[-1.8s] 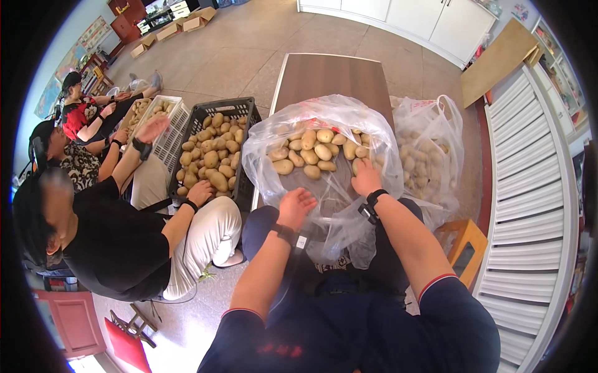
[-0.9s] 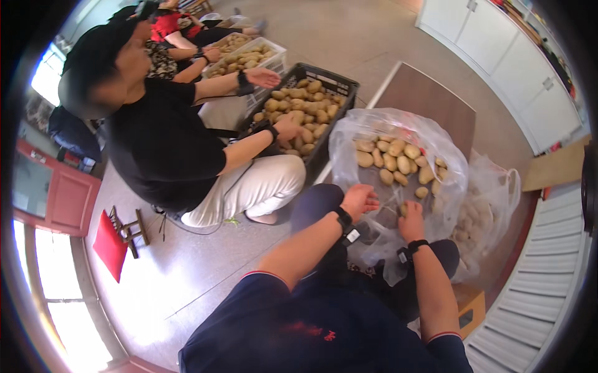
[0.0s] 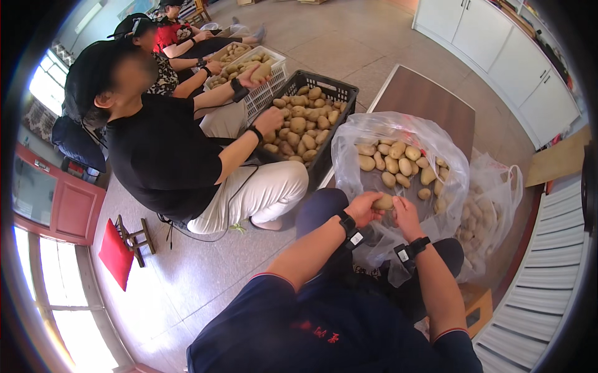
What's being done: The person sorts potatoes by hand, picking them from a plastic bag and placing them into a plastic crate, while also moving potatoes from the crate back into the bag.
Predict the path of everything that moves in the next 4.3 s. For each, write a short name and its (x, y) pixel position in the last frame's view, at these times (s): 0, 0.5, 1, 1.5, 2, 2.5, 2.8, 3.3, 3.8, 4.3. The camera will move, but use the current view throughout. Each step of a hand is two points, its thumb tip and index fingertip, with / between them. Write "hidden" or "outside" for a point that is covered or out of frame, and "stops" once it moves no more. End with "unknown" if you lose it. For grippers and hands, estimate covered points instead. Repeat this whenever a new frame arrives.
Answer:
oval yellow potato: (383, 201) (327, 150) hidden hidden hidden hidden hidden hidden hidden hidden
oval tan potato: hidden hidden hidden hidden hidden hidden hidden (422, 213) (407, 206) (379, 204)
large oblong potato: hidden hidden (441, 186) (441, 186) (441, 186) (432, 189) (416, 195) (408, 198) stops
left hand: (380, 189)/(385, 194) (322, 144)/(329, 144) (301, 141)/(298, 138) (374, 181)/(377, 183) (376, 188)/(378, 190) (376, 189)/(378, 190) (376, 188)/(378, 190) (375, 189)/(376, 190) (377, 191)/(376, 192) (376, 188)/(383, 196)
right hand: (394, 197)/(390, 199) (408, 206)/(403, 209) (411, 206)/(414, 202) (435, 202)/(445, 201) (438, 193)/(447, 187) (426, 193)/(436, 184) (412, 202)/(421, 189) (417, 215)/(429, 207) (404, 206)/(412, 199) (393, 202)/(392, 206)

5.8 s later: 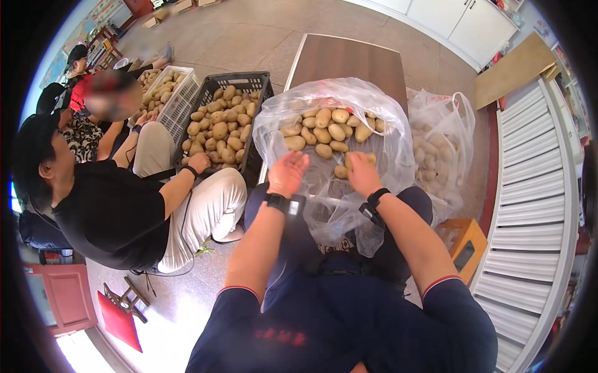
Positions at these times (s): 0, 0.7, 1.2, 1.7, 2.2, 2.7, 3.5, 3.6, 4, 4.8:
small brown potato: (341, 172) (343, 174) (325, 179) (304, 162) (258, 149) (243, 149) hidden hidden hidden hidden
large oblong potato: (349, 160) (349, 160) (349, 160) (349, 160) (350, 168) (353, 174) (350, 174) (347, 174) (334, 174) (306, 154)
left hand: (287, 150)/(293, 147) (309, 164)/(312, 166) (318, 167)/(327, 172) (295, 153)/(303, 154) (248, 142)/(253, 140) (239, 144)/(241, 140) (310, 161)/(314, 161) (310, 163)/(313, 163) (325, 166)/(330, 169) (296, 147)/(305, 148)
right hand: (350, 166)/(349, 153) (342, 177)/(339, 171) (323, 175)/(324, 172) (351, 173)/(349, 154) (355, 173)/(350, 161) (357, 180)/(352, 165) (354, 181)/(354, 167) (351, 180)/(351, 166) (331, 175)/(334, 172) (341, 175)/(339, 177)

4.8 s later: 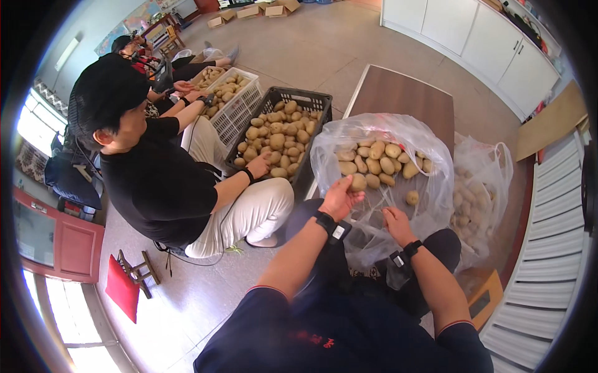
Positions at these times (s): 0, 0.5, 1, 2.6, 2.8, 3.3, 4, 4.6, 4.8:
large oblong potato: (357, 183) (313, 164) hidden hidden hidden hidden hidden hidden hidden
small round potato: (412, 198) (412, 198) (412, 198) (358, 195) (347, 184) (297, 164) hidden hidden hidden
left hand: (350, 174)/(357, 176) (302, 160)/(311, 160) (285, 161)/(290, 158) (356, 185)/(363, 191) (341, 173)/(351, 177) (301, 165)/(297, 161) (337, 175)/(332, 178) (374, 211)/(369, 214) (377, 210)/(373, 212)
right hand: (385, 208)/(382, 210) (387, 216)/(385, 218) (396, 210)/(399, 202) (367, 197)/(365, 198) (379, 210)/(378, 212) (385, 219)/(385, 219) (391, 225)/(403, 218) (382, 229)/(395, 218) (384, 229)/(396, 218)

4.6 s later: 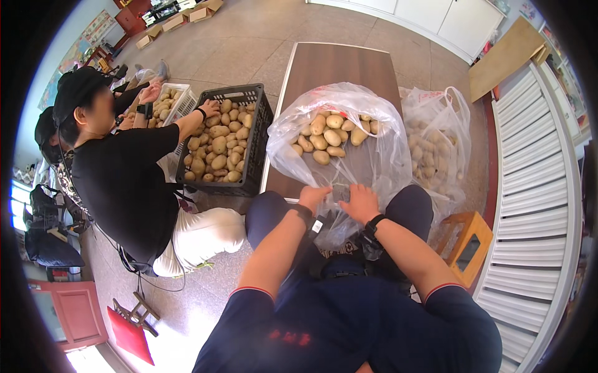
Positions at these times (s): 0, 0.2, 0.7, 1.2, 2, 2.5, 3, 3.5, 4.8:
translucent plastic bag of potatoes: (338, 157) (339, 156) (341, 156) (343, 155) (337, 156) (337, 157) (335, 165) (336, 169) (338, 159)
left hand: (330, 185)/(325, 189) (332, 183)/(330, 186) (323, 175)/(327, 175) (327, 174)/(330, 175) (324, 174)/(326, 174) (327, 182)/(328, 182) (322, 192)/(323, 193) (295, 164)/(286, 165) (273, 132)/(277, 134)
right hand: (343, 200)/(353, 186) (344, 200)/(354, 185) (354, 188)/(365, 180) (363, 179)/(369, 174) (368, 178)/(373, 180) (370, 183)/(372, 184) (362, 206)/(363, 205) (356, 194)/(359, 189) (365, 112)/(367, 98)

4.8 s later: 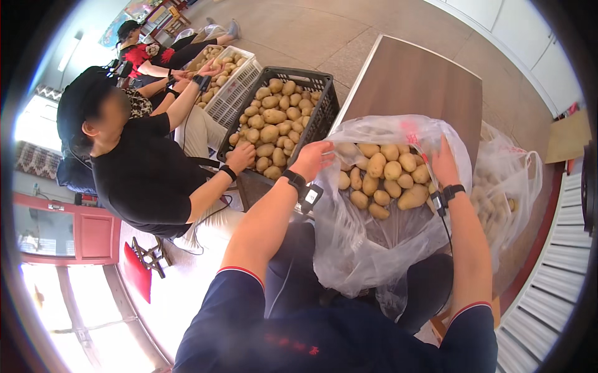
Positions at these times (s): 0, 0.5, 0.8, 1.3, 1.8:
translucent plastic bag of potatoes: (388, 194) (388, 199) (384, 208) stops
left hand: (328, 141)/(332, 142) (319, 142)/(324, 143) (316, 141)/(321, 142) (349, 178)/(352, 179) (338, 167)/(339, 160)
right hand: (436, 149)/(443, 131) (429, 174)/(433, 157) (446, 195)/(448, 180) (379, 211)/(383, 197) (374, 215)/(381, 199)

